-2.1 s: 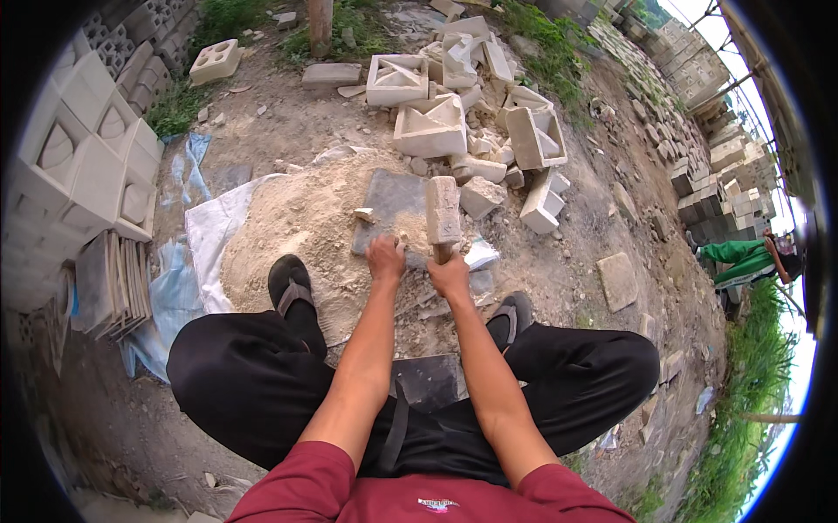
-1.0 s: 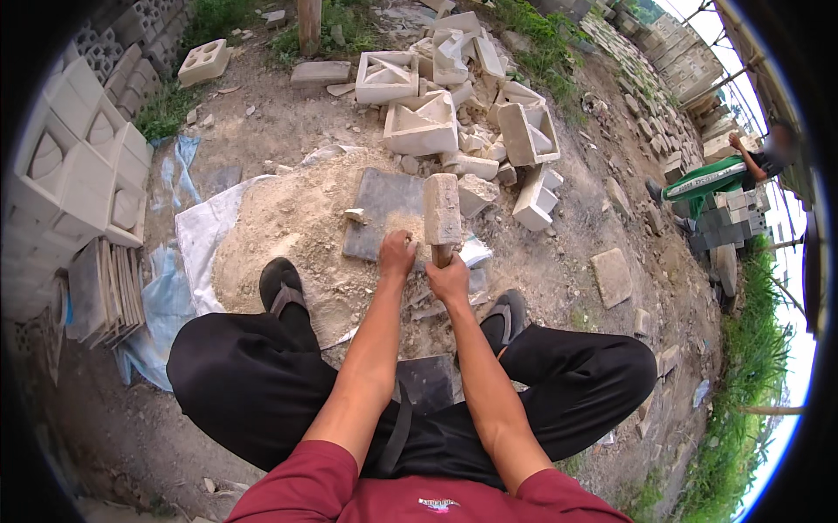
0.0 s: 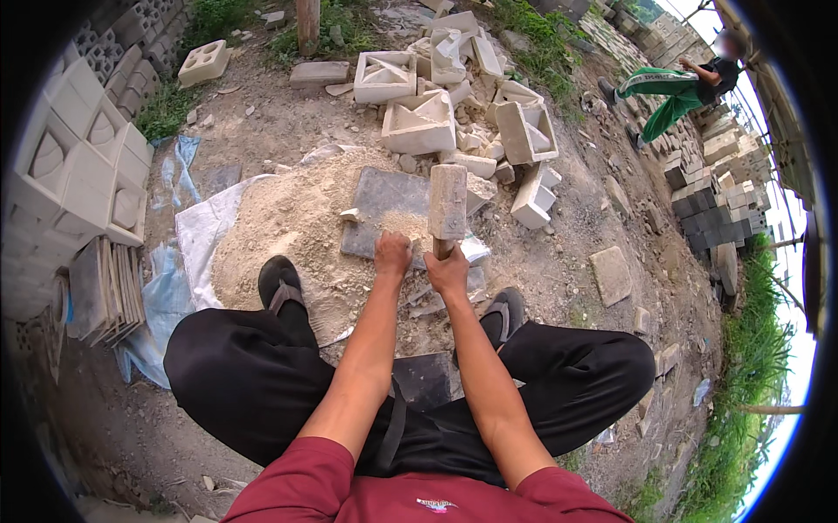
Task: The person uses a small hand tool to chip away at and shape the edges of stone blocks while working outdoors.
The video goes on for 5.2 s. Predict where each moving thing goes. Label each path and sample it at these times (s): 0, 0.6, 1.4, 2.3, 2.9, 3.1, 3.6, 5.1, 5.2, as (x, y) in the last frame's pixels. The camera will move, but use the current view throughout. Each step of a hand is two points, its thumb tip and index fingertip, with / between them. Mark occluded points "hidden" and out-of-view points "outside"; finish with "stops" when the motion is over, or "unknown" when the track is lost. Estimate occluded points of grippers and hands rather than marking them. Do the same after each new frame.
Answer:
wooden mallet: (448, 207) (435, 228) (432, 222) (423, 229) (439, 222) (429, 223) (428, 220) (433, 209) (435, 213)
right hand: (429, 254)/(441, 249) (433, 271)/(444, 270) (426, 266)/(438, 257) (422, 271)/(435, 264) (430, 270)/(442, 269) (419, 264)/(432, 262) (420, 263)/(429, 269) (421, 256)/(436, 257) (418, 261)/(433, 258)

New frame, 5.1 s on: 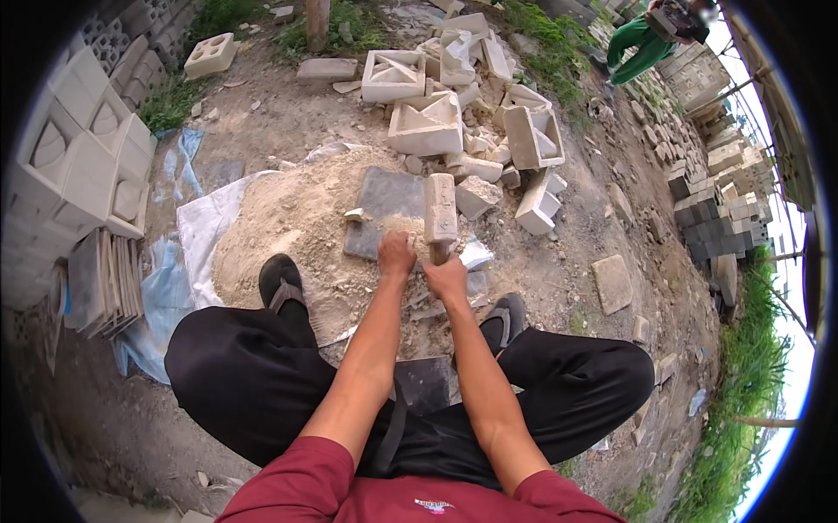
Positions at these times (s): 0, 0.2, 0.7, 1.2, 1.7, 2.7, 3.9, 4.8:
wooden mallet: (440, 212) (441, 217) (447, 230) (441, 231) (429, 225) (439, 212) (434, 222) (422, 223)
right hand: (426, 260)/(440, 260) (423, 264)/(437, 261) (436, 271)/(449, 275) (428, 275)/(440, 273) (424, 272)/(436, 273) (430, 263)/(443, 263) (431, 271)/(440, 270) (419, 272)/(430, 269)

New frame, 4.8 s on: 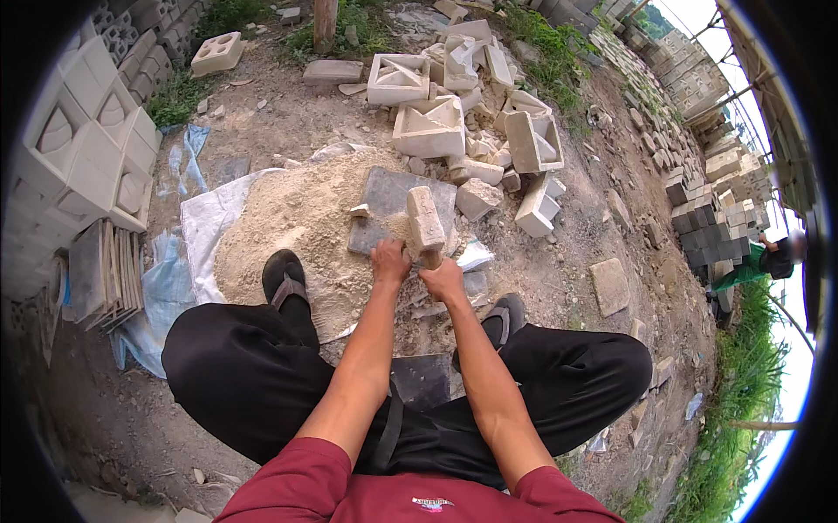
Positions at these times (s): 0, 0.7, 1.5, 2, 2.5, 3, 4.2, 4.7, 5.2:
wooden mallet: (424, 222) (446, 228) (437, 228) (443, 225) (422, 215) (402, 198) (451, 205) (451, 213) (443, 219)
left hand: (406, 252)/(405, 245) (411, 252)/(408, 245) (412, 251)/(408, 244) (412, 251)/(399, 231) (372, 240)/(350, 227) (369, 248)/(349, 231) (386, 250)/(368, 237) (396, 244)/(386, 230) (371, 227)/(366, 206)
right hand: (421, 270)/(431, 267) (435, 269)/(448, 272) (425, 266)/(439, 270) (435, 266)/(448, 271) (414, 258)/(426, 264) (399, 245)/(407, 256) (443, 246)/(452, 247) (453, 247)/(457, 246) (444, 259)/(455, 255)

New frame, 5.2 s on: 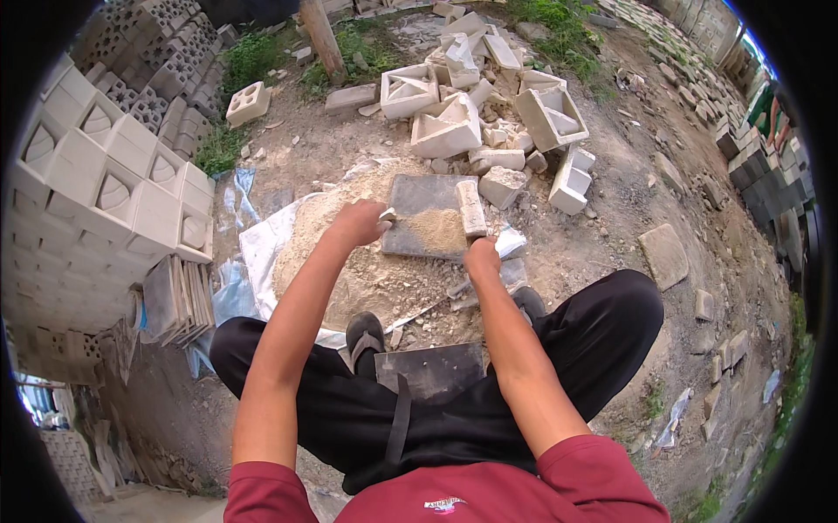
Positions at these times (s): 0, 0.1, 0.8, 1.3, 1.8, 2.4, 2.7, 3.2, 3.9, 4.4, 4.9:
wooden mallet: (470, 212) (471, 207) (477, 187) (465, 220) (451, 199) (437, 202) (455, 216) (475, 204) (467, 205) (508, 218) (476, 224)
small wedge-shaped stone fragment: (388, 214) (391, 212) (401, 215) (397, 169) (379, 167) (396, 167) (385, 166) (384, 164) (390, 166) (447, 228) (449, 237)
left hand: (390, 229)/(385, 211) (384, 236)/(380, 218) (397, 220)/(398, 212) (406, 176)/(395, 167) (390, 170)/(380, 162) (400, 172)/(393, 159) (387, 170)/(383, 159) (382, 169)/(382, 158) (397, 167)/(390, 161) (443, 225)/(438, 230) (444, 234)/(437, 238)
right hand: (477, 250)/(489, 246) (473, 248)/(483, 242) (496, 226)/(503, 228) (458, 263)/(477, 254) (448, 247)/(466, 234) (442, 248)/(459, 234) (450, 262)/(469, 248) (462, 251)/(484, 240) (451, 247)/(466, 243) (479, 255)/(487, 257) (462, 259)/(480, 257)

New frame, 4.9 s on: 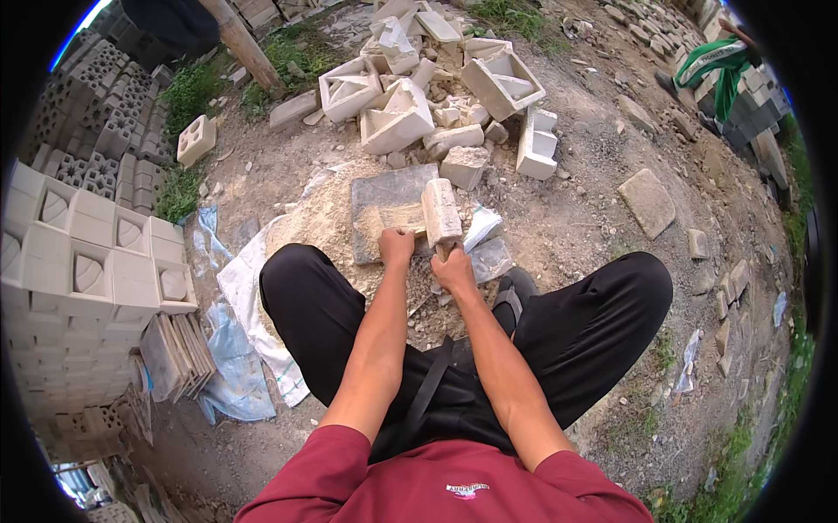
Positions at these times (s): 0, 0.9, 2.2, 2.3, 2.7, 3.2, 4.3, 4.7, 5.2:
wooden mallet: (441, 216) (427, 213) (429, 212) (429, 208) (429, 211) (429, 211) (430, 209) (426, 204) (429, 213)

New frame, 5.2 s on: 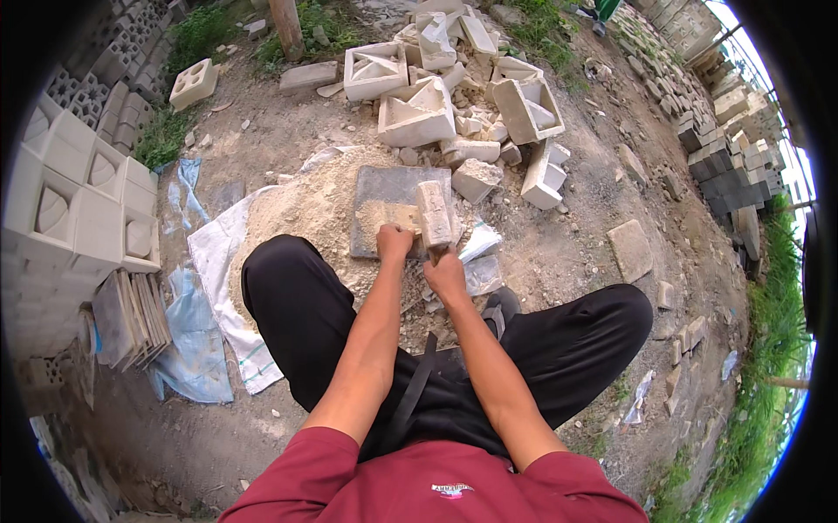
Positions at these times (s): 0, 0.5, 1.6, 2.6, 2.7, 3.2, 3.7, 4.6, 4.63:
wooden mallet: (433, 217) (431, 219) (440, 203) (412, 217) (424, 204) (438, 205) stops
small wedge-shaped stone fragment: (415, 235) (413, 234) (408, 239) (401, 247) (404, 242) (410, 238) stops

